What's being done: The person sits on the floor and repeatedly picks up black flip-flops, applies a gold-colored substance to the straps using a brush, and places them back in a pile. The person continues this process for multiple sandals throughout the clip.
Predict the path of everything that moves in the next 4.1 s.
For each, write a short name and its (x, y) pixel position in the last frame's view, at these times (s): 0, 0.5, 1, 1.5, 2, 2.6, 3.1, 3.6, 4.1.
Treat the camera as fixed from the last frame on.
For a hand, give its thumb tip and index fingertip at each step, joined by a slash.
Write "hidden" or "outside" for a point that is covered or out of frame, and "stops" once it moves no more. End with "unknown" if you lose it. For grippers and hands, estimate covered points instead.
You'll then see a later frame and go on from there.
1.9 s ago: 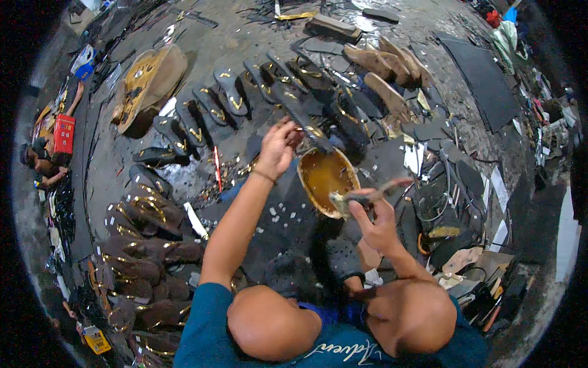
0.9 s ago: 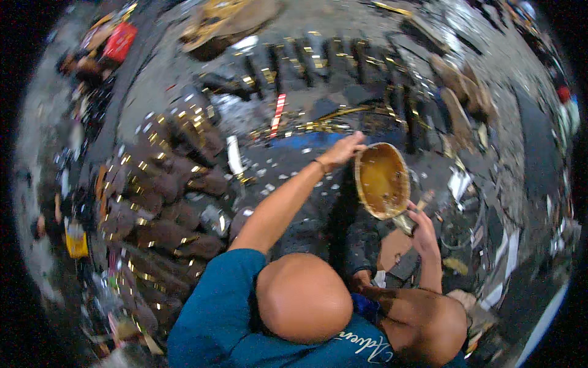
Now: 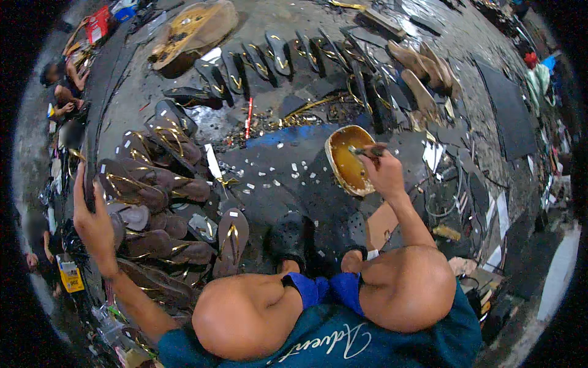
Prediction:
wooden-handled glue brush: (369, 152) (386, 183) (367, 160) (271, 185) (272, 149) (274, 162) (335, 157) (385, 211) (290, 123)
dark flip-flop with gold straps: (88, 179) (262, 188) (270, 167) (266, 190) (272, 184) (274, 182) (236, 205) (253, 222) (272, 144)
left hand: (99, 188)/(90, 170) (272, 221)/(262, 198) (291, 168)/(275, 145) (247, 155)/(269, 148) (242, 160)/(267, 148) (243, 160)/(267, 150) (209, 188)/(231, 177) (222, 211)/(243, 207) (246, 144)/(272, 138)
right hand: (365, 158)/(370, 151) (379, 193)/(386, 188) (354, 169)/(352, 157) (283, 169)/(265, 154) (283, 154)/(275, 141) (274, 176)/(267, 164) (322, 167)/(320, 160) (381, 210)/(384, 199) (280, 151)/(276, 135)

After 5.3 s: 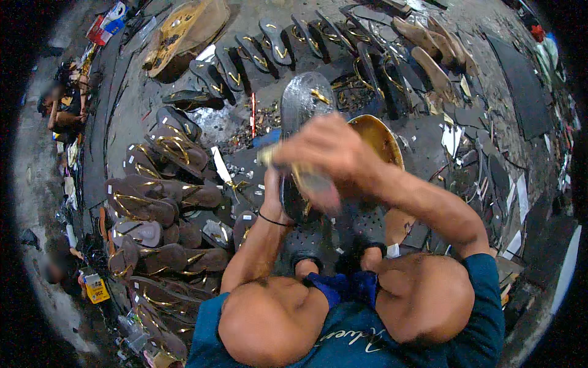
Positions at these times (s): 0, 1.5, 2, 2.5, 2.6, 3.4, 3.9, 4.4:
wooden-handled glue brush: (299, 173) (421, 140) (408, 173) (398, 169) (401, 162) (343, 95) (335, 103) (327, 96)
dark flip-flop with gold straps: (306, 143) (344, 73) stops
dark flip-flop with gold straps: hidden hidden (289, 181) (303, 174) (307, 168) (284, 177) (297, 177) (310, 178)
left hand: (281, 136)/(306, 131) (220, 142)/(201, 140) (276, 195)/(270, 183) (309, 179)/(308, 159) (318, 168)/(312, 149) (259, 148)/(288, 132) (256, 152)/(286, 134) (264, 152)/(294, 137)
right hand: (304, 191)/(284, 173) (404, 156)/(411, 149) (401, 180)/(414, 178) (392, 178)/(386, 169) (393, 169)/(388, 163) (329, 122)/(325, 104) (325, 115)/(327, 102) (312, 127)/(309, 114)

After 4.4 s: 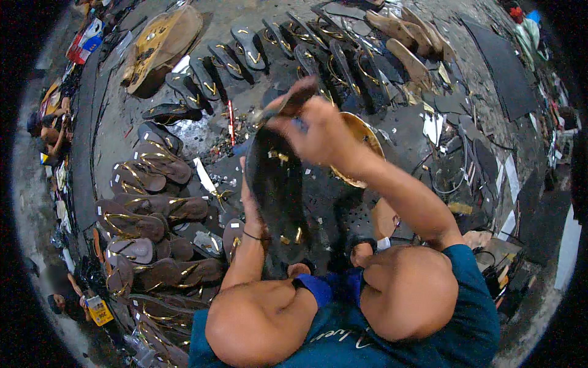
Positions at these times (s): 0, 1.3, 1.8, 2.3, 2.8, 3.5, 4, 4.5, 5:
wooden-handled glue brush: (287, 102) (287, 144) (280, 222) (283, 229) (303, 174) (379, 162) (392, 131) (390, 164) (339, 128)
dark flip-flop with gold straps: (277, 189) (259, 149) (217, 146) (264, 143) (234, 148) (284, 83) stops
dark flip-flop with gold straps: hidden hidden hidden hidden hidden hidden (119, 222) (246, 193) (251, 187)
left hand: (232, 166)/(260, 147) (237, 148)/(267, 136) (206, 155)/(225, 139) (240, 142)/(267, 135) (211, 152)/(232, 135) (273, 91)/(273, 89) (162, 191)/(146, 197) (264, 207)/(250, 192) (242, 160)/(249, 148)
right hand: (275, 136)/(269, 123) (280, 155)/(274, 139) (287, 222)/(263, 215) (285, 230)/(263, 225) (288, 198)/(275, 183) (364, 171)/(366, 163) (374, 145)/(379, 135) (383, 177)/(396, 172) (336, 130)/(328, 124)

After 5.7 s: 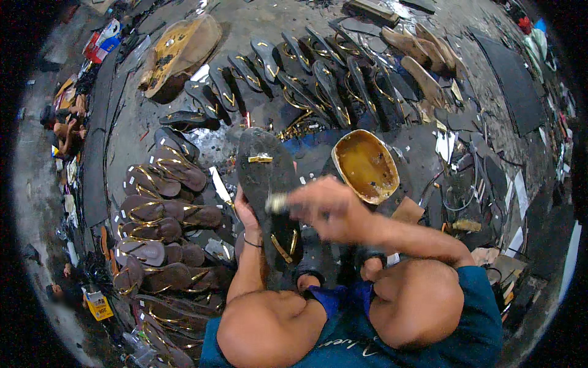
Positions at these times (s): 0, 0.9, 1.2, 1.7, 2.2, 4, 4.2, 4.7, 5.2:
wooden-handled glue brush: (299, 205) (376, 153) (401, 193) (322, 167) (315, 191) (371, 187) (389, 167) (401, 175) (398, 191)
dark flip-flop with gold straps: (269, 195) (274, 237) (268, 234) (277, 160) (241, 162) (277, 119) (274, 115) stops
dark flip-flop with gold straps: (154, 209) (154, 209) (154, 209) (154, 209) (154, 209) (154, 209) (154, 209) (141, 213) (289, 210)
left hand: (247, 181)/(269, 166) (243, 221)/(260, 214) (245, 236)/(263, 231) (260, 163)/(289, 154) (233, 166)/(252, 155) (281, 122)/(281, 118) (270, 131)/(270, 130) (149, 200)/(147, 201) (300, 221)/(289, 203)
right hand: (307, 205)/(296, 195) (364, 160)/(369, 152) (402, 202)/(408, 192) (313, 185)/(308, 170) (302, 219)/(292, 207) (361, 197)/(360, 188) (378, 174)/(381, 168) (393, 185)/(406, 178) (396, 199)/(403, 196)

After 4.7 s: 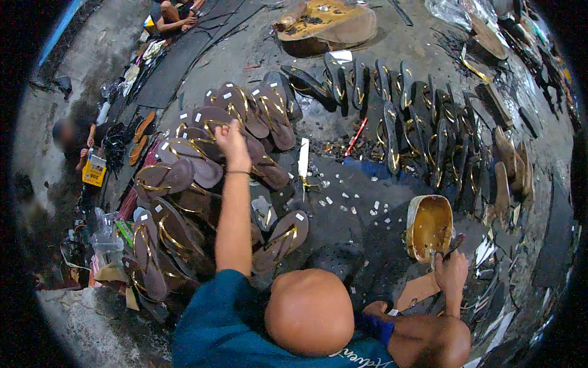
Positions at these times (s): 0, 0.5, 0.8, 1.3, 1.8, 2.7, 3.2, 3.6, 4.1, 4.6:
wooden-handled glue brush: (449, 251) (439, 262) (458, 218) (446, 178) (449, 179) (385, 247) (441, 266) (448, 217) (431, 207) (410, 198)
dark flip-flop with gold straps: (223, 129) (356, 220) (358, 228) (382, 215) (372, 214) (346, 199) (332, 234) (384, 186) (380, 172) (402, 198)
left hand: (237, 124)/(233, 122) (355, 235)/(356, 213) (367, 207)/(370, 196) (361, 183)/(388, 189) (352, 184)/(378, 181) (322, 169)/(341, 170) (302, 212)/(324, 217) (359, 177)/(379, 182) (342, 162)/(370, 162) (374, 174)/(394, 177)
right hand: (439, 254)/(450, 256) (434, 267)/(439, 268) (459, 217)/(451, 215) (430, 185)/(434, 175) (434, 182)/(436, 174) (382, 250)/(382, 239) (435, 274)/(443, 268) (430, 223)/(433, 212) (399, 228)/(406, 211) (380, 218)/(380, 205)

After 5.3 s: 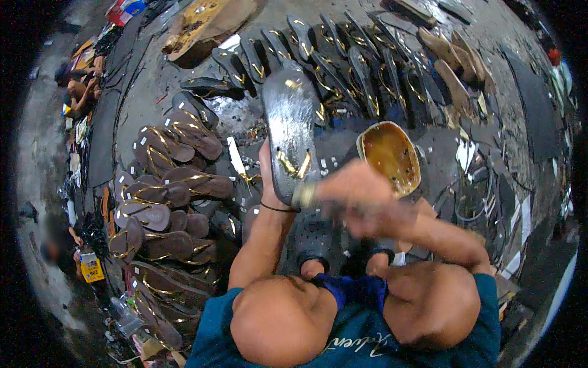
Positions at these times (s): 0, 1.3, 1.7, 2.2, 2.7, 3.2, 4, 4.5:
wooden-handled glue brush: (335, 201) (415, 148) (421, 187) (421, 143) (346, 115) (359, 84) (422, 147) (423, 151)
dark flip-flop with gold straps: (291, 136) (283, 96) stops
dark flip-flop with gold straps: hidden (180, 146) (299, 190) (309, 167) (321, 193) (301, 188) (274, 216) (279, 164)
left hand: (264, 140)/(289, 130) (179, 139)/(182, 134) (314, 209)/(306, 189) (323, 167)/(314, 144) (285, 144)/(308, 134) (270, 150)/(306, 134) (246, 207)/(269, 197) (265, 170)/(289, 165)
right hand: (328, 211)/(317, 202) (402, 155)/(408, 148) (413, 195)/(424, 189) (426, 139)/(412, 140) (337, 138)/(335, 124) (346, 115)/(346, 102) (409, 149)/(415, 139) (424, 154)/(411, 154)

